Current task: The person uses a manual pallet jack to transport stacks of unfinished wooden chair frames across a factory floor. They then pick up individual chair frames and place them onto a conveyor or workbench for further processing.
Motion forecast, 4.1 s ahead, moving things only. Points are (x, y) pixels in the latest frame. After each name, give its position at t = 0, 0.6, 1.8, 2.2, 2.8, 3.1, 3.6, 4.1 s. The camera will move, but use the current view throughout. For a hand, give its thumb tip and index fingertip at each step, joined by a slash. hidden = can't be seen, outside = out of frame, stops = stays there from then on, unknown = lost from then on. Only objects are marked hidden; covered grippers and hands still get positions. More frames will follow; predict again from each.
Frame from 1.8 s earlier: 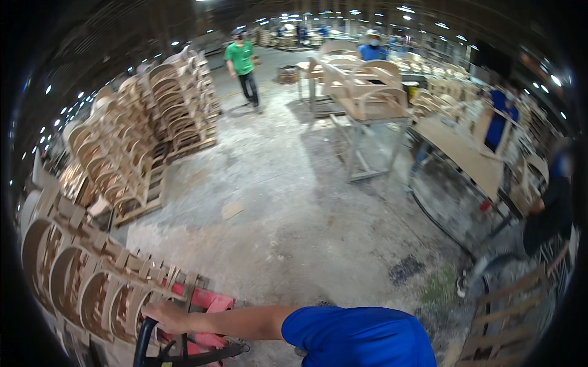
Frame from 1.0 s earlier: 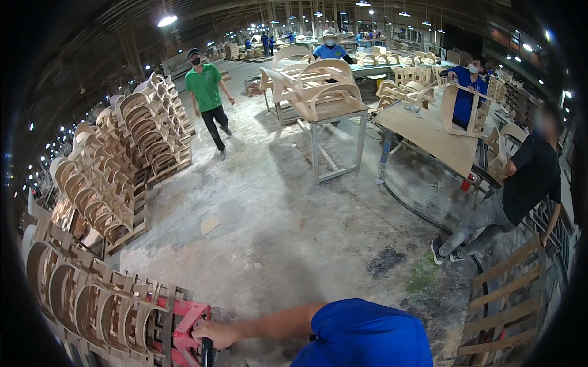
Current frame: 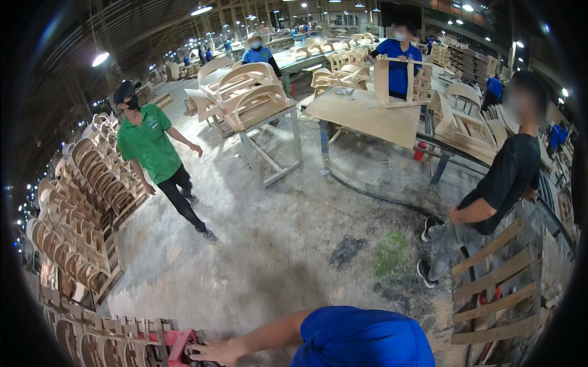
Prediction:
red pallet jack with black handle: (178, 347) outside outside outside outside outside outside (170, 361)
stack of wooden chair frames on a pallet: (96, 339) hidden hidden hidden hidden hidden hidden (82, 352)
right hand: outside/(196, 366) outside outside (146, 363)/(134, 360) (124, 351)/(113, 349) (116, 354)/(107, 352) (120, 357)/(110, 353) (218, 348)/(215, 349)

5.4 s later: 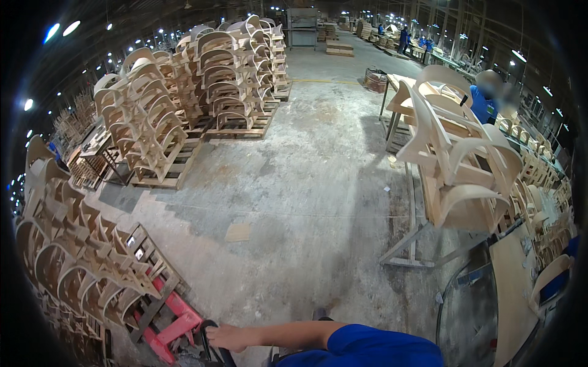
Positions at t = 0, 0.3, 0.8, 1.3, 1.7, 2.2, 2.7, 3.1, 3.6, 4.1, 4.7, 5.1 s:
red pallet jack with black handle: (176, 330) (188, 281) (203, 234) (217, 195) (228, 171) (235, 167) (231, 158) (229, 149) (243, 148) (253, 143) (277, 127) (290, 112)
stack of wooden chair frames on a pallet: (81, 257) (94, 212) (157, 156) (180, 134) (150, 130) (151, 133) (155, 131) (153, 120) (161, 113) (175, 100) (223, 90) (249, 73)
left hand: (254, 350)/(245, 353) (260, 281)/(251, 288) (269, 192)/(262, 198) (260, 156)/(256, 161) (263, 171)/(262, 178) (295, 148)/(297, 160) (300, 139)/(303, 148) (300, 140)/(301, 141) (298, 143)/(298, 145) (291, 138)/(292, 141) (299, 124)/(300, 125) (311, 107)/(310, 107)
right hand: (228, 348)/(215, 345) (254, 300)/(237, 294) (311, 204)/(314, 206) (330, 171)/(333, 177) (320, 155)/(322, 158) (268, 128)/(252, 126) (277, 135)/(273, 135) (284, 132)/(274, 144) (277, 132)/(269, 146) (270, 136)/(264, 140) (276, 128)/(271, 131) (289, 121)/(280, 123)

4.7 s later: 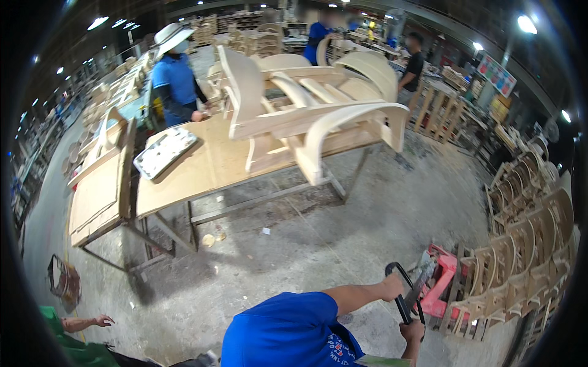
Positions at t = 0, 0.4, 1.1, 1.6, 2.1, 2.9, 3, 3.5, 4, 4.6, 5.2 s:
red pallet jack with black handle: (435, 280) (413, 297) (362, 343) (280, 356) outside (128, 358) (121, 357) (99, 353) (81, 345) (73, 336) hidden
stack of wooden chair frames on a pallet: (513, 271) (507, 272) (493, 333) outside outside hidden hidden hidden hidden hidden hidden
left hand: (391, 296)/(391, 294) (360, 312)/(363, 309) (288, 360)/(296, 357) (215, 359)/(221, 356) (165, 366)/(166, 365) (110, 350)/(110, 350) (104, 347)/(104, 346) (90, 348)/(88, 346) (77, 348)/(77, 346) unknown
right hand: (401, 324)/(408, 324) (369, 337)/(383, 340) outside outside outside outside outside outside unknown

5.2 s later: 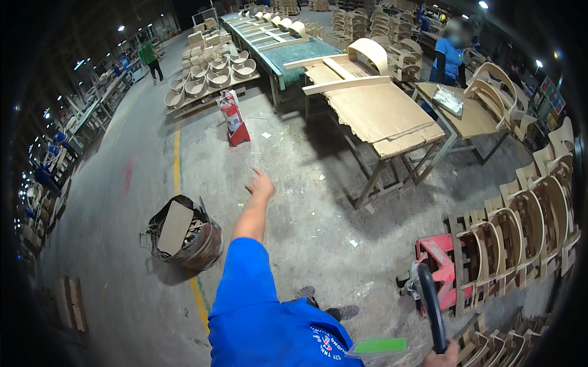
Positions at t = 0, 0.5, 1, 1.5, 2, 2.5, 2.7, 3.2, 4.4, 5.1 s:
red pallet jack with black handle: (434, 273) (438, 273) (461, 258) (502, 245) (509, 239) (512, 247) (517, 254) (522, 257) (514, 194) (521, 185)
stack of wooden chair frames on a pallet: (519, 229) (520, 227) (532, 213) (553, 207) (555, 207) (556, 214) (559, 219) (564, 221) (553, 189) (556, 181)
left hand: (277, 185)/(257, 166) (405, 288)/(409, 273) (503, 255)/(511, 224) (508, 225)/(510, 218) (516, 221)/(515, 216) (491, 264)/(504, 255) (494, 263)/(507, 249) (502, 242)/(509, 230) (502, 117)/(501, 122) (524, 151)/(524, 154)
right hand: (437, 349)/(444, 346) (509, 302)/(512, 309) (513, 292)/(520, 290) (514, 296)/(517, 301) (515, 292)/(515, 298) (532, 291)/(535, 293) (535, 279)/(538, 280) (540, 235)/(542, 239) (517, 162)/(521, 159) (522, 175)/(528, 172)

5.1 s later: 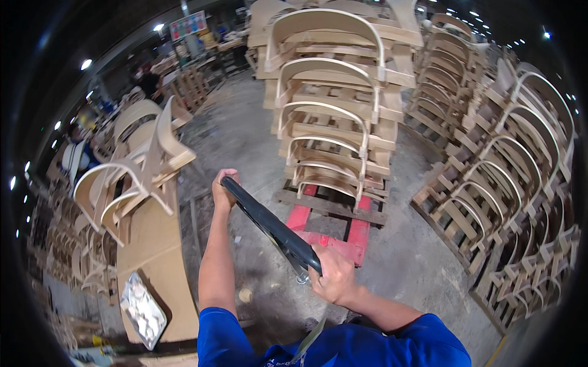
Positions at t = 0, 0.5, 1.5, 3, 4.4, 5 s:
red pallet jack with black handle: (323, 246) (334, 217) (369, 136) (310, 78) (319, 58) (327, 53)
stack of wooden chair frames on a pallet: (333, 106) (345, 88) (366, 61) (326, 40) (337, 31) (343, 28)
left hand: (230, 171)/(235, 170) (273, 145)/(274, 142) (284, 126)/(281, 119) (262, 66)/(261, 63) (305, 43)/(305, 43) (315, 41)/(315, 42)
right hand: (314, 264)/(314, 249) (357, 217)/(358, 199) (363, 98)/(367, 91) (313, 62)/(313, 56) (327, 48)/(328, 44) (321, 47)/(324, 45)

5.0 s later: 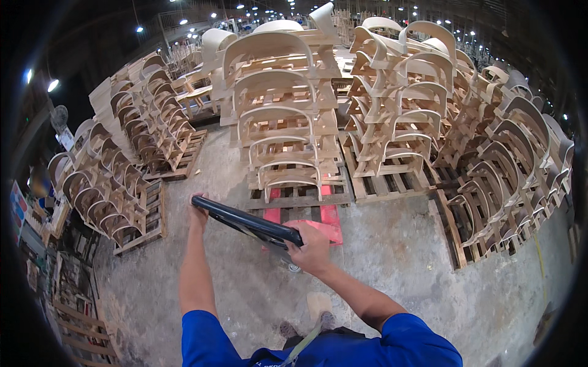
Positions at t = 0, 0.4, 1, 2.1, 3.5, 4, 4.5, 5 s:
red pallet jack with black handle: (301, 233) (273, 235) (237, 253) (247, 276) (169, 356) (154, 365) (151, 351) (173, 357)
stack of wooden chair frames on a pallet: (280, 112) (254, 116) (213, 139) (271, 126) stops
left hand: (199, 189)/(203, 191) (204, 244)/(204, 244) (214, 272)/(214, 272) (249, 340)/(244, 336) outside outside (170, 350)/(166, 349) outside
right hand: (288, 239)/(291, 228) (287, 301)/(291, 280) (294, 322)/(293, 297) (321, 353)/(319, 346) outside outside outside outside

